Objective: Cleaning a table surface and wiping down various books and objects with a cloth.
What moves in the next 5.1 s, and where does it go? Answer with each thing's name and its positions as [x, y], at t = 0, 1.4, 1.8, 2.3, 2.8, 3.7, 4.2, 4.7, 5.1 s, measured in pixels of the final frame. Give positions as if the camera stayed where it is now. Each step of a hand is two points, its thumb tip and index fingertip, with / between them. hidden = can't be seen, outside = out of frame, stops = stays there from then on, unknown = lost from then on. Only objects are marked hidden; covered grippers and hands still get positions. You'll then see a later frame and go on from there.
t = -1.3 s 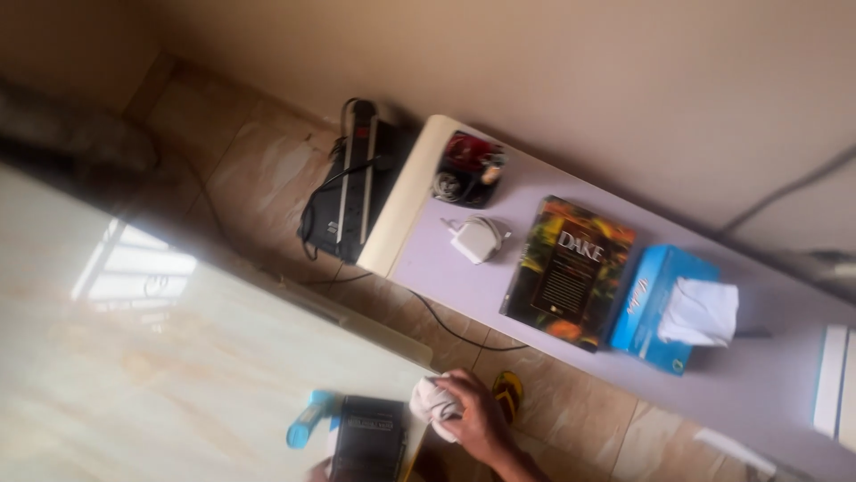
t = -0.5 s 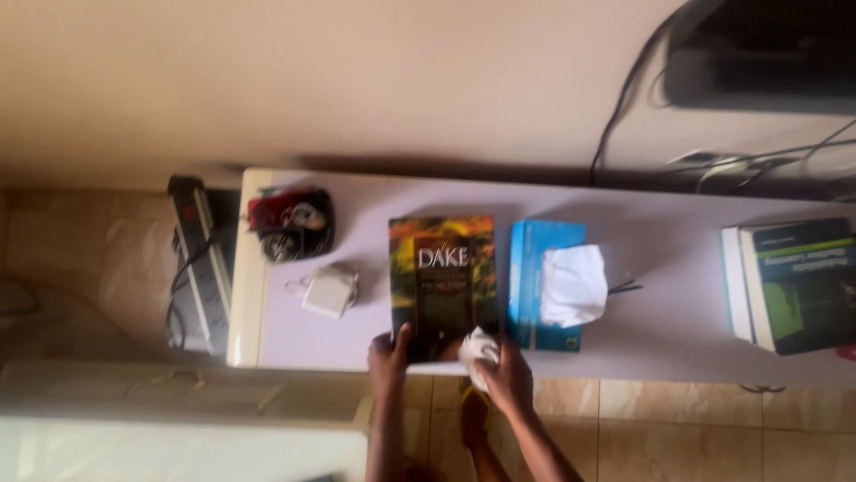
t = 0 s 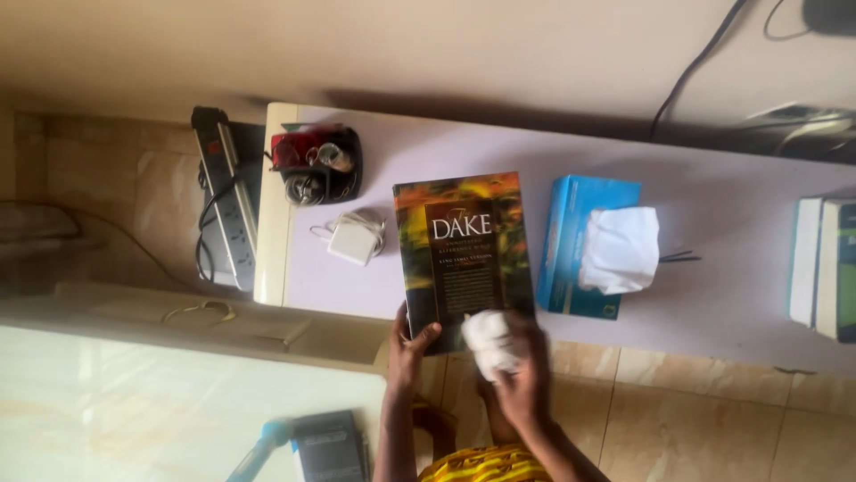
white cloth: [491, 343] [478, 466] outside outside [596, 445] [529, 427] [563, 460] outside outside
DAKE book: [464, 261] [391, 416] [421, 415] [439, 472] outside outside [415, 481] [350, 404] [390, 452]
left hand: [435, 326]/[413, 299] outside/[360, 444] [381, 481]/[409, 468] outside outside/[363, 473] outside outside outside outside
right hand: [488, 352]/[503, 327] outside/[484, 454] outside outside [573, 429]/[592, 396] [525, 428]/[539, 408] [559, 455]/[561, 415] outside/[426, 474] [398, 453]/[395, 436]

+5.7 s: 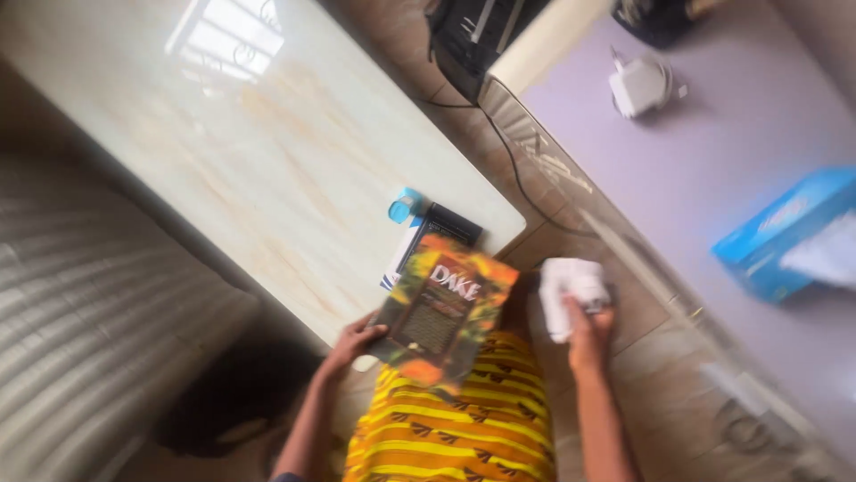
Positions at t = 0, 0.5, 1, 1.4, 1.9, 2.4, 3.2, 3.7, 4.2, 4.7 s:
white cloth: [571, 295] [398, 325] [379, 344] [503, 281] [669, 183] [665, 211] [625, 228] [509, 300] [445, 306] [399, 277]
DAKE book: [443, 312] [392, 307] [381, 290] [364, 293] stops
white charger with cord: [641, 86] [641, 86] [641, 86] [641, 86] [641, 86] [642, 90] [599, 246] [437, 299] [354, 232] [362, 216]
left hand: [382, 328]/[384, 312] [330, 314]/[332, 286] [312, 281]/[304, 273] [422, 287]/[415, 290] [643, 145]/[603, 134] [650, 94]/[607, 87] [591, 243]/[592, 236] [439, 298]/[416, 290] [358, 228]/[349, 227] [367, 212]/[350, 215]
right hand: [568, 303]/[584, 287] [398, 335]/[398, 305] [383, 351]/[383, 322] [499, 290]/[515, 263] [661, 195]/[708, 167] [660, 213]/[688, 189] [639, 226]/[637, 214] [510, 295]/[504, 285] [441, 305]/[448, 278] [407, 288]/[402, 261]

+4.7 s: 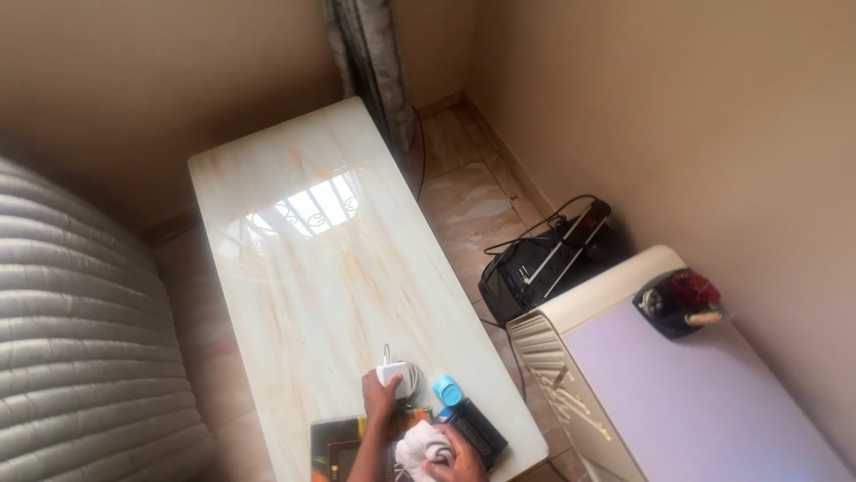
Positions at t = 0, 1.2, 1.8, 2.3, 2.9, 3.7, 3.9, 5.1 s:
white cloth: [423, 451] outside [667, 405] [637, 346] [643, 339] [626, 345] [633, 343] [644, 339]
small coiled cable bundle: [651, 303] [651, 303] [651, 303] [651, 303] [651, 303] [651, 303] [651, 303] [658, 285]
left hand: [400, 375]/[381, 372] [584, 380]/[573, 372] [543, 311]/[513, 316] [553, 309]/[524, 319] [564, 307]/[541, 323] [571, 305]/[543, 303] [619, 294]/[601, 279] [660, 292]/[644, 293]
right hand: [428, 467]/[430, 434] outside [641, 401]/[665, 395] [613, 353]/[638, 332] [618, 343]/[641, 322] [601, 349]/[627, 331] [608, 342]/[630, 328] [624, 338]/[643, 326]

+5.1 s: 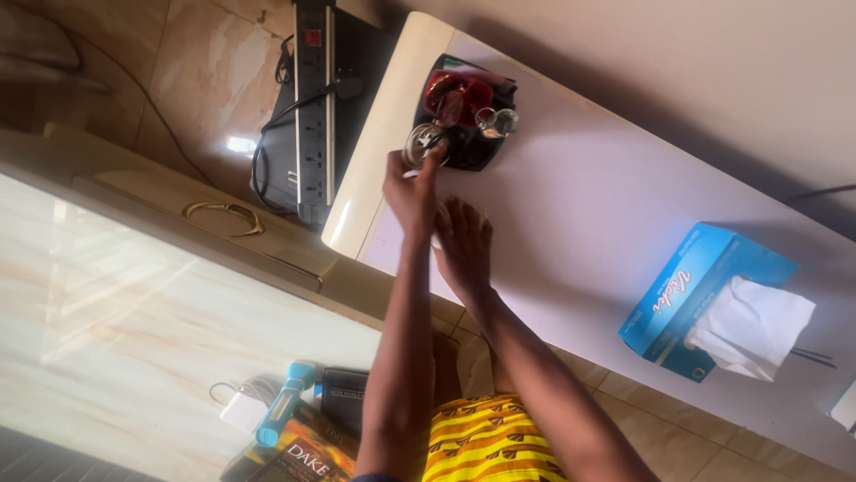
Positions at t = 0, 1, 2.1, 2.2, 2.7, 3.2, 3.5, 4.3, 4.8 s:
white cloth: [455, 221] [547, 169] [530, 166] [534, 165] [530, 169] [525, 170] [530, 167] stops
small coiled cable bundle: [428, 143] [561, 258] stops
small glass perfume bottle: [496, 122] [496, 122] [496, 122] [496, 122] [496, 122] [496, 122] [490, 133] [502, 150] [494, 187]
left hand: [435, 153]/[421, 162] [492, 220]/[486, 204] [452, 270]/[455, 272] [451, 311]/[451, 314] [442, 286]/[437, 278] [503, 153]/[477, 117] [497, 153]/[481, 112] [509, 165]/[496, 139] [505, 205]/[487, 177]
right hand: [435, 234]/[445, 207] [539, 172]/[567, 154] [515, 173]/[543, 153] [515, 172]/[544, 153] [515, 177]/[543, 155] stops

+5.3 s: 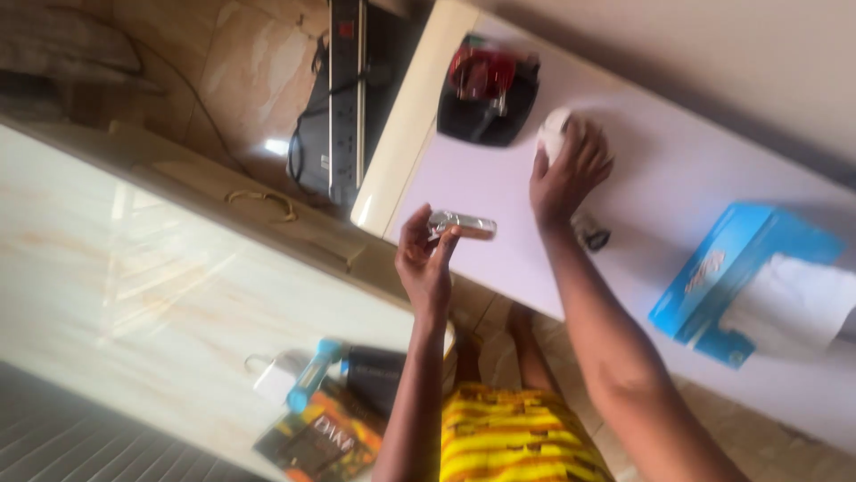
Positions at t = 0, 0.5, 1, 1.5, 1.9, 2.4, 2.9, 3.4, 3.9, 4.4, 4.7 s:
white cloth: [564, 138] [597, 154] stops
small glass perfume bottle: [463, 226] [501, 304] [661, 384] [827, 422] outside [852, 401] stops
eyeglasses: hidden hidden hidden hidden hidden hidden hidden [486, 82] [486, 82] [499, 73] [506, 72]
left hand: [456, 228]/[431, 207] [501, 304]/[472, 261] [682, 389]/[656, 352] [764, 439]/[762, 403] [722, 421]/[731, 387] [698, 418]/[697, 394] [508, 305]/[507, 296] [450, 170]/[422, 142] [462, 169]/[434, 140] [469, 175]/[441, 145] [472, 176]/[443, 146]
right hand: [539, 144]/[577, 115] [553, 300]/[546, 289] [639, 398]/[681, 381] [803, 412]/[836, 415] [837, 389]/outside [713, 412]/[721, 408] [544, 320]/[548, 308] [457, 242]/[455, 233] [472, 125]/[519, 83] [495, 99]/[516, 55] [503, 106]/[518, 56]

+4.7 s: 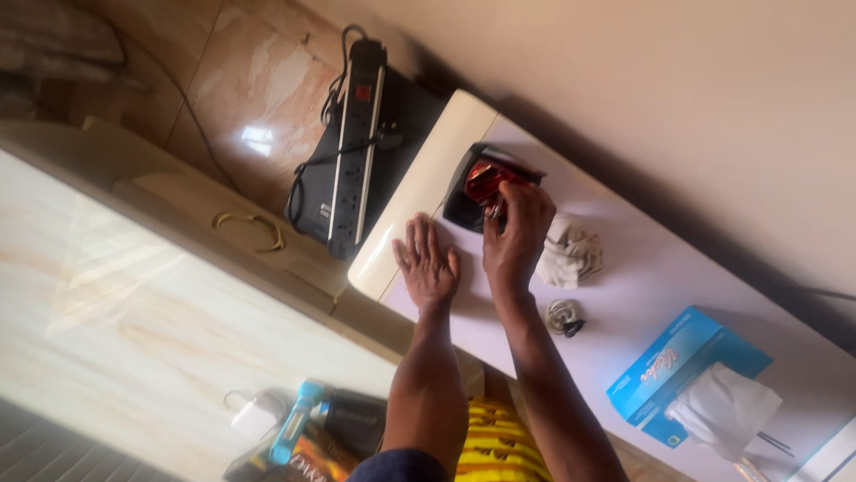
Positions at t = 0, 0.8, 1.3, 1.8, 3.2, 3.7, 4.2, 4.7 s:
eyeglasses: [494, 204] [496, 290] [494, 286] [494, 311] stops
red translucent cup: [494, 183] [494, 183] [494, 183] [490, 184] [497, 194] [519, 234] [500, 305] [496, 339]
right hand: [487, 215]/[506, 183] [502, 288]/[525, 269] [493, 273]/[512, 251] [494, 197]/[503, 203] [486, 229]/[532, 184] [504, 257]/[544, 217] [501, 293]/[515, 285] [491, 356]/[514, 315]

